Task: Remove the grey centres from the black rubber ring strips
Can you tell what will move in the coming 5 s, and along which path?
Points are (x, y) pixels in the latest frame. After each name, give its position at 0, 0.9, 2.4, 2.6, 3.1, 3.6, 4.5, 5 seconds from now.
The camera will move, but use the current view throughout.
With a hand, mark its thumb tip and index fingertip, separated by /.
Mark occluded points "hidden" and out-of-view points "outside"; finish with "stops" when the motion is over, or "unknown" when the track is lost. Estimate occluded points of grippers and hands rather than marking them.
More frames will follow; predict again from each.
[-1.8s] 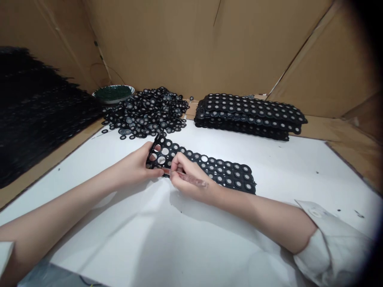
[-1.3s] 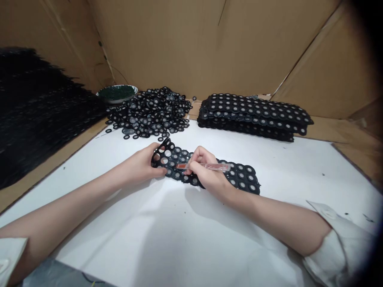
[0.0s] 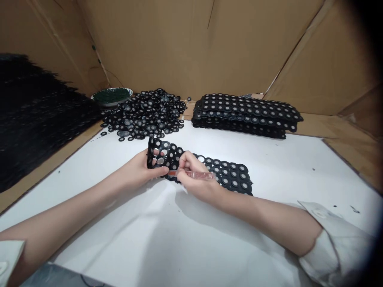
black rubber ring strip with grey centres: (200, 169) (198, 169) (195, 171) (196, 171) (191, 170) stops
clear pink pen-shaped pick tool: (191, 175) (188, 170) (189, 168) (189, 168) (190, 167) (190, 169) (192, 165) (192, 164)
left hand: (171, 169)/(168, 158) (170, 168)/(168, 165) (168, 162)/(170, 165) (172, 164)/(174, 168) (161, 155)/(153, 145) (159, 157)/(161, 155) (157, 160)/(158, 156) (163, 156)/(167, 153)
right hand: (182, 171)/(183, 168) (181, 167)/(184, 165) (182, 164)/(185, 162) (182, 164)/(185, 163) (181, 164)/(183, 163) (179, 164)/(182, 165) (180, 160)/(181, 163) (182, 161)/(180, 159)

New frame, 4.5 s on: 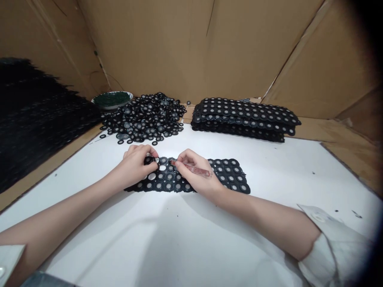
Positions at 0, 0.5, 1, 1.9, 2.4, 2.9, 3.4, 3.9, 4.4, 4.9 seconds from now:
clear pink pen-shaped pick tool: (191, 168) (191, 167) (185, 170) (200, 157) (196, 163) (191, 167) (195, 162) (200, 161) (198, 162) (195, 166)
left hand: (156, 163)/(156, 159) (162, 159)/(166, 156) (164, 161)/(162, 166) (165, 153)/(170, 156) (168, 158)/(167, 160) (175, 164)/(169, 167) (169, 155)/(170, 158) (173, 165)/(170, 156) (169, 165)/(169, 153) (172, 169)/(170, 155)
right hand: (179, 163)/(180, 166) (181, 164)/(179, 163) (180, 166)/(176, 162) (188, 157)/(189, 166) (186, 159)/(190, 170) (181, 163)/(186, 172) (187, 159)/(191, 170) (190, 160)/(194, 172) (188, 164)/(193, 174) (184, 163)/(191, 172)

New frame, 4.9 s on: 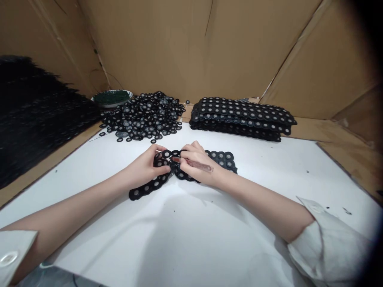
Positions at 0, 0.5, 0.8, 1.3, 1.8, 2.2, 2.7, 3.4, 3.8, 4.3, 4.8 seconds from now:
clear pink pen-shaped pick tool: (191, 163) (193, 166) (196, 161) (189, 170) (194, 162) (193, 165) (185, 172) (187, 171) (195, 164) (201, 155) (202, 154)
left hand: (170, 166)/(168, 153) (167, 161)/(165, 151) (168, 172)/(162, 171) (167, 173)/(162, 176) (163, 170)/(161, 165) (163, 170)/(164, 163) (165, 171)/(164, 158) (161, 170)/(162, 165) (168, 164)/(159, 168) (162, 163)/(162, 159) (167, 161)/(164, 161)
right hand: (181, 161)/(188, 169) (184, 163)/(190, 172) (185, 164)/(192, 171) (181, 168)/(185, 175) (183, 163)/(188, 175) (183, 166)/(186, 178) (176, 169)/(182, 178) (177, 168)/(183, 178) (184, 160)/(188, 172) (190, 154)/(193, 166) (191, 152)/(195, 164)

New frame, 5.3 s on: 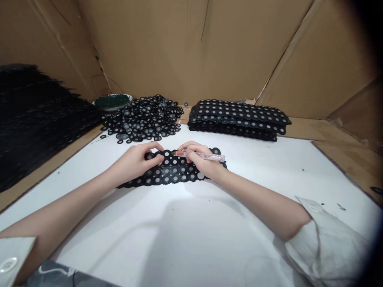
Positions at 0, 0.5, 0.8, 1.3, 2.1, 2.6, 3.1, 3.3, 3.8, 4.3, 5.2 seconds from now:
clear pink pen-shaped pick tool: (199, 155) (188, 168) (195, 157) (200, 156) (193, 165) (195, 160) (199, 159) (198, 161) (199, 174) (202, 171) (196, 175)
left hand: (164, 157)/(164, 154) (168, 158)/(168, 161) (172, 163)/(165, 163) (167, 156)/(169, 157) (168, 169)/(161, 171) (170, 161)/(167, 160) (169, 176)/(164, 172) (169, 174)/(161, 172) (168, 174)/(164, 173) (169, 174)/(164, 173) (175, 171)/(166, 174)
right hand: (188, 152)/(190, 163) (179, 162)/(180, 169) (183, 158)/(188, 167) (188, 158)/(195, 168) (181, 164)/(186, 174) (185, 158)/(189, 168) (188, 163)/(195, 172) (187, 164)/(195, 173) (186, 172)/(191, 183) (188, 169)/(191, 183) (182, 168)/(186, 176)

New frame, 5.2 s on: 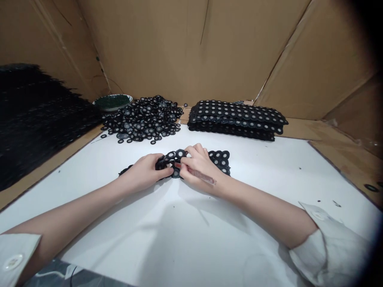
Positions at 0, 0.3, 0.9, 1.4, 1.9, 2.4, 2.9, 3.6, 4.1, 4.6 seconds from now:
black rubber ring strip with grey centres: (175, 164) (175, 166) (175, 166) (174, 167) (171, 168) (170, 168) (167, 171) (166, 174) stops
clear pink pen-shaped pick tool: (195, 173) (198, 168) (197, 170) (192, 175) (197, 169) (205, 159) (204, 163) (197, 169) (205, 162) (195, 173)
left hand: (175, 169)/(166, 173) (172, 176)/(166, 170) (167, 175)/(167, 160) (169, 176)/(165, 162) (164, 172)/(163, 167) (168, 163)/(171, 153) (171, 157)/(170, 161) (171, 159)/(170, 164) (169, 166)/(169, 155) (170, 169)/(170, 159)
right hand: (181, 166)/(185, 174) (184, 164)/(189, 176) (184, 171)/(182, 182) (180, 171)/(186, 181) (185, 168)/(187, 179) (192, 155)/(191, 168) (189, 157)/(189, 172) (184, 162)/(189, 172) (191, 160)/(195, 174) (182, 167)/(189, 177)

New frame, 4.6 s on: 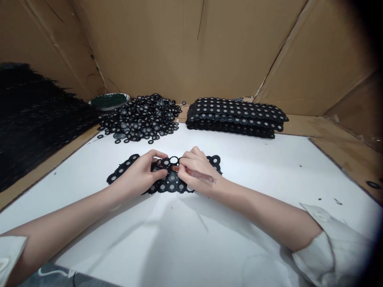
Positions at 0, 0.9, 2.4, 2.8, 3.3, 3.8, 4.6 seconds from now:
clear pink pen-shaped pick tool: (194, 173) (200, 166) (198, 171) (200, 166) (193, 177) (193, 175) (199, 169)
left hand: (168, 169)/(168, 159) (167, 174)/(161, 174) (164, 180)/(165, 166) (165, 179)/(168, 165) (168, 179)/(166, 166) (165, 179)/(166, 166) (170, 164)/(165, 168)

